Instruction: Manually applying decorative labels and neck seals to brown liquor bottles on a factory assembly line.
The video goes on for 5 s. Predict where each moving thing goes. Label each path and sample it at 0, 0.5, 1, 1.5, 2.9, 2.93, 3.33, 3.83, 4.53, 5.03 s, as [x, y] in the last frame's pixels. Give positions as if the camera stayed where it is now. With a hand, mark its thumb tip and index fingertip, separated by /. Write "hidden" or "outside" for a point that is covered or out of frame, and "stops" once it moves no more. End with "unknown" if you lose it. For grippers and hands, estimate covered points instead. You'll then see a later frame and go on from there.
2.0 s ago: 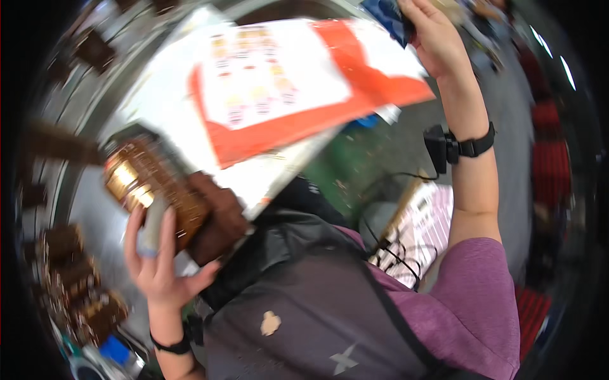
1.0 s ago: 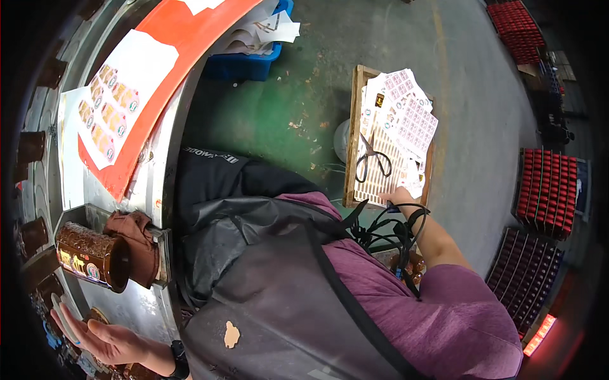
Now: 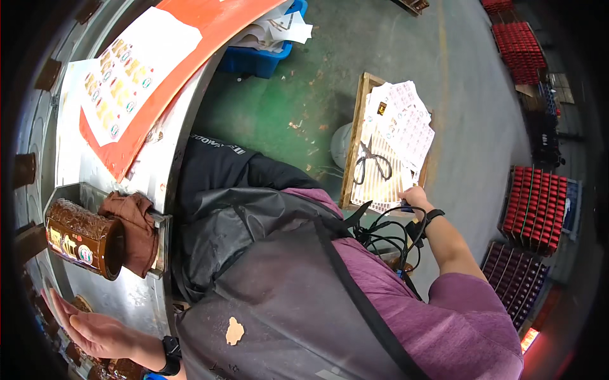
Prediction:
dark blue scraper: [406, 205] hidden hidden hidden [104, 38] [104, 38] [97, 35] [101, 38] hidden [46, 142]
sheet of gold stripe decals: [379, 178] [435, 211] hidden hidden [117, 34] [117, 34] [117, 34] [117, 34] hidden hidden
thin gold decal strip: hidden hidden hidden [64, 126] [64, 126] [64, 126] [64, 126] [65, 130] hidden [53, 274]
left hand: [67, 322]/[47, 291] [76, 323]/[61, 299] [115, 363]/[95, 347] [126, 363]/[111, 353] [116, 343]/[109, 336] [115, 342]/[108, 334] [110, 333]/[101, 325] [104, 324]/[96, 317] [76, 293]/[52, 287] [68, 247]/[60, 247]
right hand: [398, 196]/[404, 199] [480, 199]/[486, 195] unknown

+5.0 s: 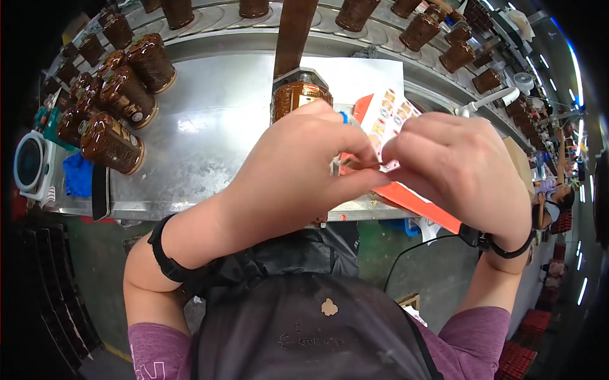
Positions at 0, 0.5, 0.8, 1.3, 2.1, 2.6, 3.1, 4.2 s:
brown embossed liquor bottle: [301, 98] [301, 98] [301, 98] [301, 98] [301, 98] [301, 98] [301, 98] [300, 133]
dark blue scraper: [429, 148] [379, 235] [376, 239] [370, 233] [373, 221] [369, 220] stops
thin gold decal strip: [366, 164] [343, 130] [330, 147] [325, 201] [304, 185] [300, 188] [294, 191] [301, 190]
left hand: [370, 181]/[367, 165] [344, 156]/[342, 154] [342, 152]/[347, 160] [335, 148]/[341, 144] [274, 184]/[268, 186] [269, 182]/[264, 185] [263, 182]/[261, 182] [291, 185]/[270, 141]
right hand: [403, 175]/[404, 154] [337, 198]/[329, 161] [333, 195]/[329, 180] [335, 180]/[326, 173] [330, 185]/[337, 190] [326, 185]/[335, 190] [319, 186]/[336, 193] [318, 183]/[333, 192]

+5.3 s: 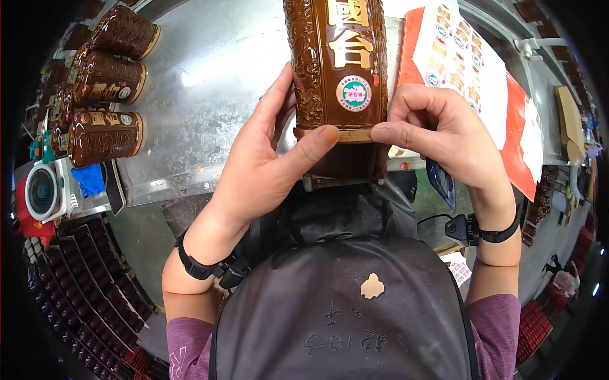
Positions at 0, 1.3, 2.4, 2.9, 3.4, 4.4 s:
dark blue scraper: [441, 184] [440, 181] [446, 173] [441, 177] [443, 177] [445, 170]
thin gold decal strip: [348, 136] [356, 137] [364, 140] [350, 142] [366, 137] [373, 132]
left hand: [334, 133]/[300, 70] [335, 133]/[301, 68] [328, 141]/[296, 72] [307, 133]/[296, 79] [329, 132]/[305, 78] [348, 191]/[352, 165]
right hand: [373, 132]/[400, 144] [378, 135]/[404, 142] [395, 134]/[408, 133] [386, 136]/[401, 138] [390, 133]/[405, 135] [402, 135]/[412, 136]

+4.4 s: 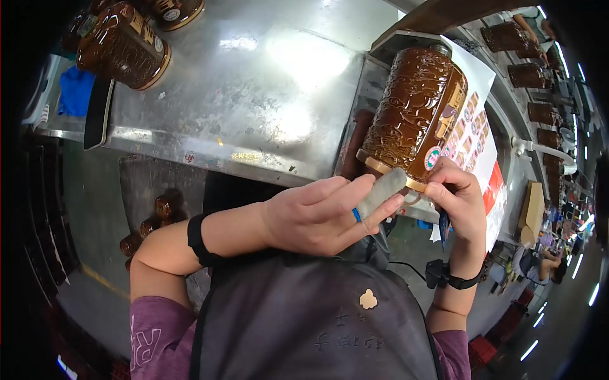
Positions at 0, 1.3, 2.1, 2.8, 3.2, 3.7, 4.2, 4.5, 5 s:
dark blue scraper: [443, 226] [428, 228] [427, 225] [425, 222] [420, 221] [418, 221] [420, 224] [427, 223] [431, 227]
thin gold decal strip: [404, 180] [386, 180] [401, 187] [393, 183] [388, 181] [390, 184] [395, 182] stops
left hand: [368, 220]/[386, 201] [347, 202]/[372, 191] [371, 208]/[398, 202] [374, 215]/[401, 210] [366, 204]/[394, 197] [370, 213]/[395, 205] [386, 217]/[410, 210] [368, 205]/[393, 199] [397, 196]/[430, 176]
right hand: [422, 190]/[426, 193] [402, 187]/[408, 191] [403, 186]/[407, 190] [401, 185]/[405, 185] [392, 184]/[399, 186] [392, 184]/[401, 186] [395, 180]/[398, 186] [402, 180]/[410, 188] [407, 182]/[414, 190]

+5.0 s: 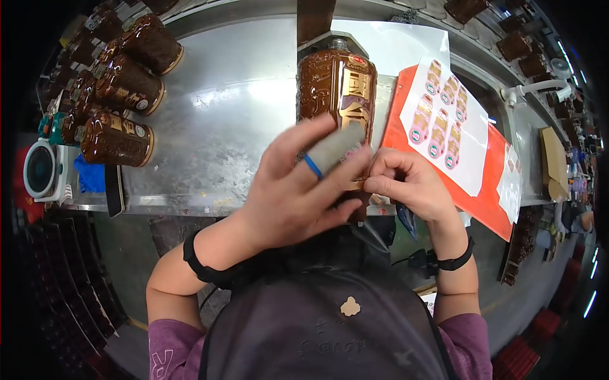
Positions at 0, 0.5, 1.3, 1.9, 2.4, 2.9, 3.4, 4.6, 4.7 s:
dark blue scraper: [406, 219] [418, 226] [411, 222] [415, 230] [410, 228] [408, 221] [414, 223] [407, 222] [407, 223]
thin gold decal strip: [357, 185] [342, 186] [344, 185] [342, 185] [334, 185] [347, 186] [345, 184] [355, 184] [356, 183]
left hand: [347, 199]/[365, 170] [318, 181]/[324, 124] [311, 209]/[324, 196] [323, 187]/[340, 140] [319, 180]/[331, 130] [315, 215]/[326, 201] [336, 187]/[347, 141] [323, 207]/[342, 203] [325, 207]/[345, 203]
right hand: [363, 182]/[378, 187] [373, 190]/[383, 192] [363, 185]/[375, 189] [370, 193]/[381, 190] [364, 188]/[377, 186] [359, 185]/[373, 187] [367, 185]/[376, 189] [362, 182]/[372, 188] [361, 182]/[372, 188]

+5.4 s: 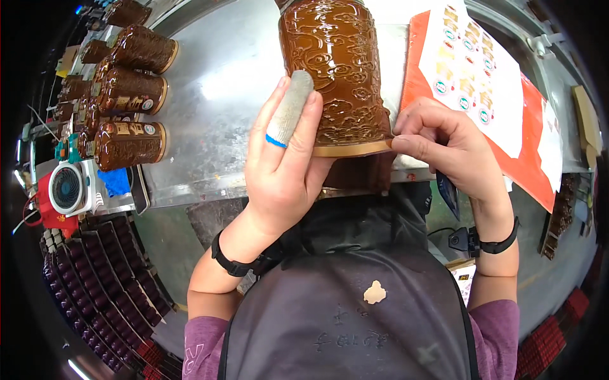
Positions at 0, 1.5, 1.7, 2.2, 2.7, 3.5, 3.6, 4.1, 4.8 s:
dark blue scraper: [447, 193] [430, 193] [431, 196] [442, 201] [434, 195] [433, 195] [433, 195] [444, 202] [435, 190]
left hand: [323, 145]/[325, 96] [350, 182]/[379, 173] [353, 168]/[375, 141] [317, 139]/[313, 82] [324, 188]/[325, 162] [327, 185]/[347, 173] [347, 186]/[365, 173] [317, 139]/[303, 80] [321, 171]/[308, 129]
right hand: [395, 145]/[404, 147] [378, 143]/[392, 152] [377, 144]/[391, 152] [391, 150]/[400, 151] [379, 146]/[393, 152] [377, 146]/[391, 155] [377, 145]/[390, 155] [393, 150]/[403, 153] [384, 142]/[394, 145]

